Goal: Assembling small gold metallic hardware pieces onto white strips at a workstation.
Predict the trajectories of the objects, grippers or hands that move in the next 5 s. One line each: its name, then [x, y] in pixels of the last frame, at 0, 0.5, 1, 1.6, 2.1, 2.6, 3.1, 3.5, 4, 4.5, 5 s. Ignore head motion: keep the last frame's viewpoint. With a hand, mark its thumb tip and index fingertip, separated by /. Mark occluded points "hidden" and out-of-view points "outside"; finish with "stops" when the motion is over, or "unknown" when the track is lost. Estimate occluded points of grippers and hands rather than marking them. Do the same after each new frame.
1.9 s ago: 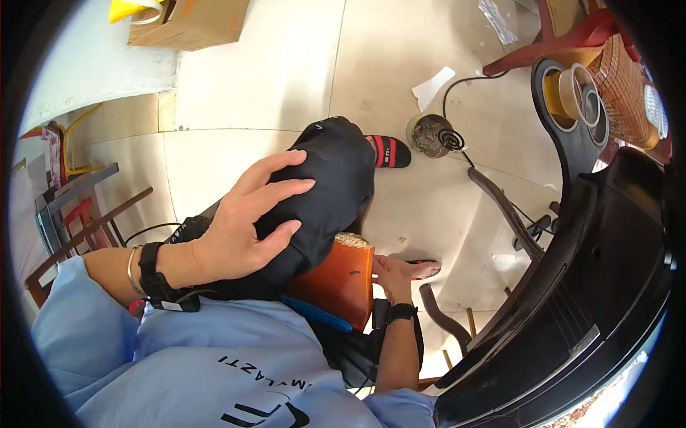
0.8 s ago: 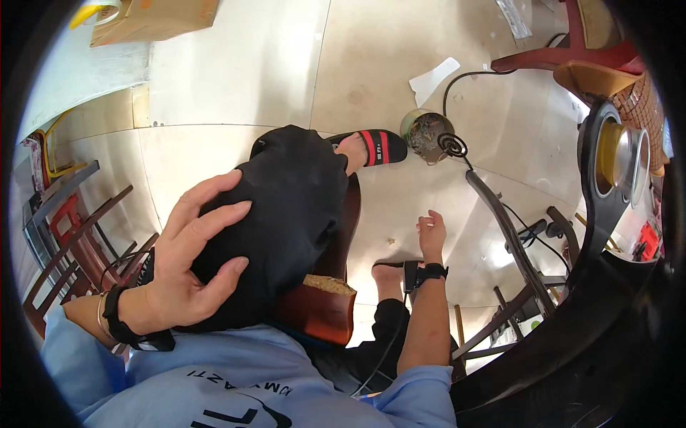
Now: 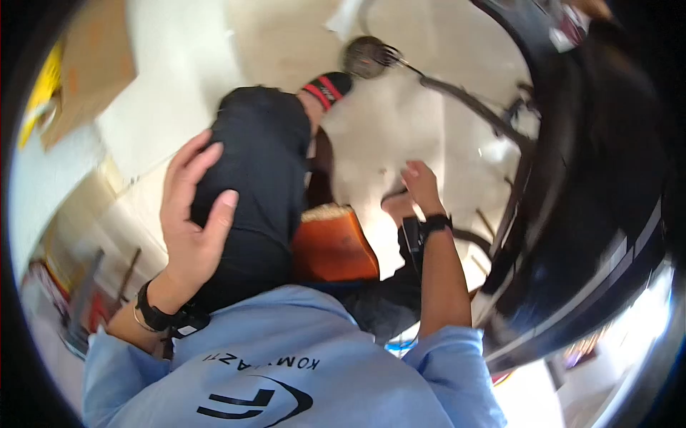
left hand: [221, 196]/[214, 149] [218, 149]/[213, 106] [216, 107]/[207, 72] [215, 119]/[218, 82] [219, 136]/[199, 90] [203, 189]/[182, 140] [170, 209]/[149, 156] [158, 209]/[138, 160] [153, 210]/[135, 159] [151, 213]/[127, 153] [151, 213]/[127, 153]
right hand: [400, 171]/[403, 162] [348, 176]/[352, 171] [389, 97]/[386, 83] unknown

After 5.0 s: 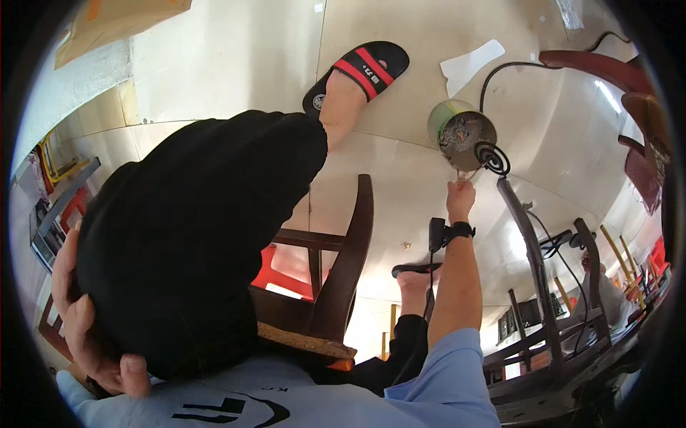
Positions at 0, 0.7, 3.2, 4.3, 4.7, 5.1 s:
small gold metal hardware pieces: [406, 246] [406, 246] [409, 211] [373, 350] outside outside
left hand: [129, 353]/[82, 290] [129, 360]/[91, 288] [108, 364]/[61, 291] outside [282, 393]/[324, 411] [299, 413]/[315, 415]
right hand: [451, 183]/[462, 181] [452, 182]/[458, 183] [399, 210]/[398, 208] [381, 334]/[376, 332] [262, 416]/[264, 413] outside

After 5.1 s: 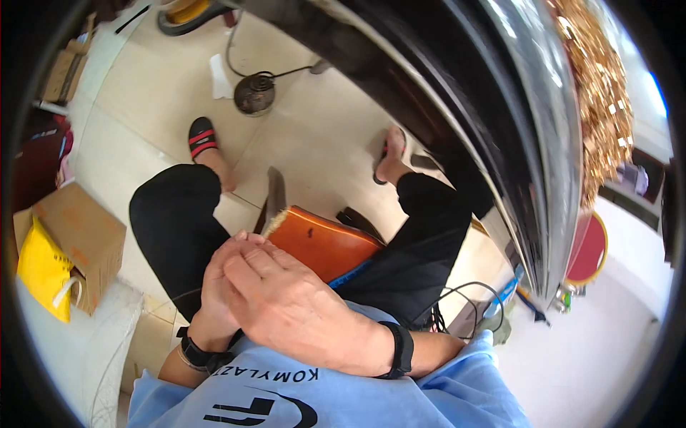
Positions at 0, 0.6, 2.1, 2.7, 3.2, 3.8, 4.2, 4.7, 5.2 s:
small gold metal hardware pieces: [245, 267] [295, 275] [311, 283] [319, 281] [315, 284] [301, 279] [309, 274] [315, 273] [330, 278]
black zippered waist bag with cables: hidden [474, 336] [393, 328] [392, 328] [402, 331] [424, 348] [426, 362] [411, 353] [415, 354]
left hand: [235, 244]/[255, 242] [307, 241]/[306, 271] [323, 255]/[318, 281] [331, 252]/[327, 279] [329, 258]/[323, 282] [319, 253]/[310, 275] [328, 251]/[319, 270] [334, 249]/[324, 268] [347, 252]/[339, 271]
right hand: [250, 304]/[243, 274] [530, 331]/[521, 311] [414, 305]/[420, 294] [419, 308]/[420, 298] [428, 314]/[433, 299] [451, 339]/[457, 324] [450, 358]/[457, 345] [435, 349]/[439, 338] [436, 353]/[441, 339]

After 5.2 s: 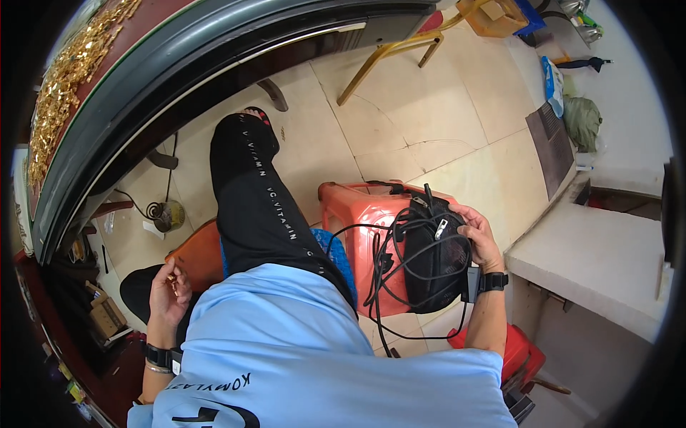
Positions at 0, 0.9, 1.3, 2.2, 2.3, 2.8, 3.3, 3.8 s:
small gold metal hardware pieces: [173, 280] [176, 271] [182, 262] [192, 240] [193, 239] [182, 251] [172, 265] [159, 263]
left hand: [169, 258]/[174, 272] [174, 247]/[178, 262] [176, 241]/[181, 258] [194, 213]/[194, 233] [197, 212]/[197, 233] [181, 225]/[183, 246] [171, 240]/[173, 259] [154, 238]/[158, 260]
right hand: [461, 232]/[451, 208] [457, 238]/[451, 208] [453, 242]/[441, 210] [502, 223]/[491, 207] [512, 225]/[500, 209] [551, 231]/[533, 202] [578, 210]/[554, 162] [584, 68]/[506, 3]

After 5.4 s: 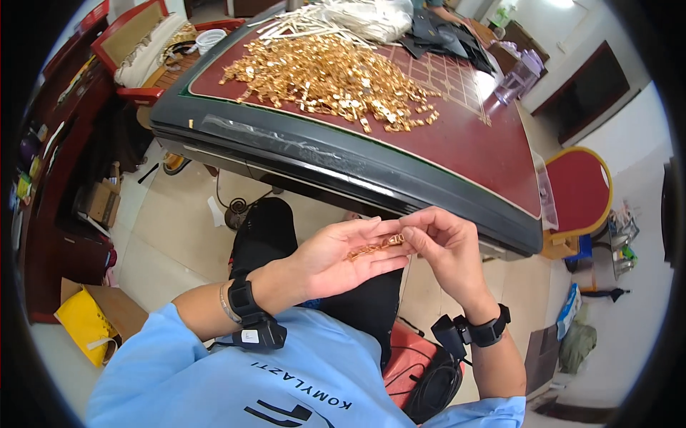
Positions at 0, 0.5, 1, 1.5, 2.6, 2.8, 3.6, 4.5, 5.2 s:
small gold metal hardware pieces: [379, 246] [388, 273] [379, 295] [375, 284] [350, 274] hidden hidden [378, 279] [362, 284]
left hand: [377, 216]/[407, 225] [373, 260]/[379, 270] [368, 291]/[369, 303] [359, 286]/[363, 290] [343, 270]/[339, 275] [333, 263]/[331, 269] [340, 242]/[341, 253] [371, 274]/[368, 290] [356, 277]/[354, 292]
right hand: [408, 231]/[402, 223] [395, 279]/[393, 263] [383, 297]/[380, 290] [386, 284]/[384, 289] [361, 279]/[368, 273] [344, 281]/[353, 272] [362, 273]/[362, 271] [386, 296]/[386, 294] [373, 308]/[372, 301]

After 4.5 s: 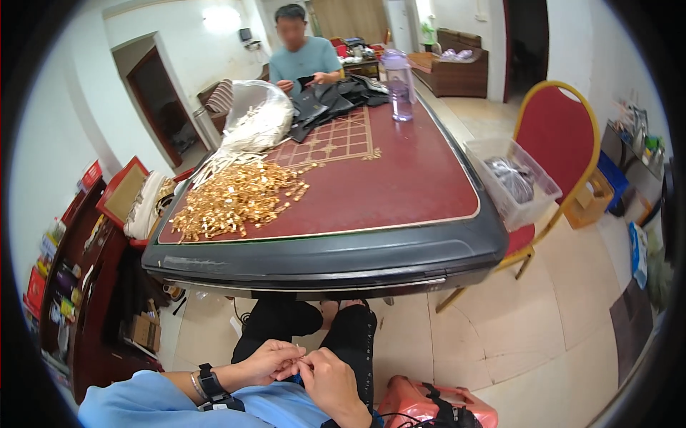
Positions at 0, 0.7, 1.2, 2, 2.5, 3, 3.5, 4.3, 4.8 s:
small gold metal hardware pieces: [299, 350] [287, 356] [281, 354] [282, 360] [280, 363] [280, 368] [291, 361] [283, 367] [266, 364]
left hand: [300, 348]/[299, 361] [291, 352]/[292, 365] [286, 351]/[285, 363] [287, 357]/[285, 370] [283, 354]/[282, 367] [284, 360]/[281, 372] [291, 362]/[290, 370] [277, 371]/[279, 380] [266, 366]/[268, 375]
right hand: [300, 363]/[304, 362] [289, 375]/[287, 368] [286, 371]/[286, 367] [286, 377]/[288, 372] [281, 376]/[284, 368] [281, 382]/[281, 375] [292, 365]/[295, 353] [287, 361]/[288, 361] [277, 362]/[272, 355]

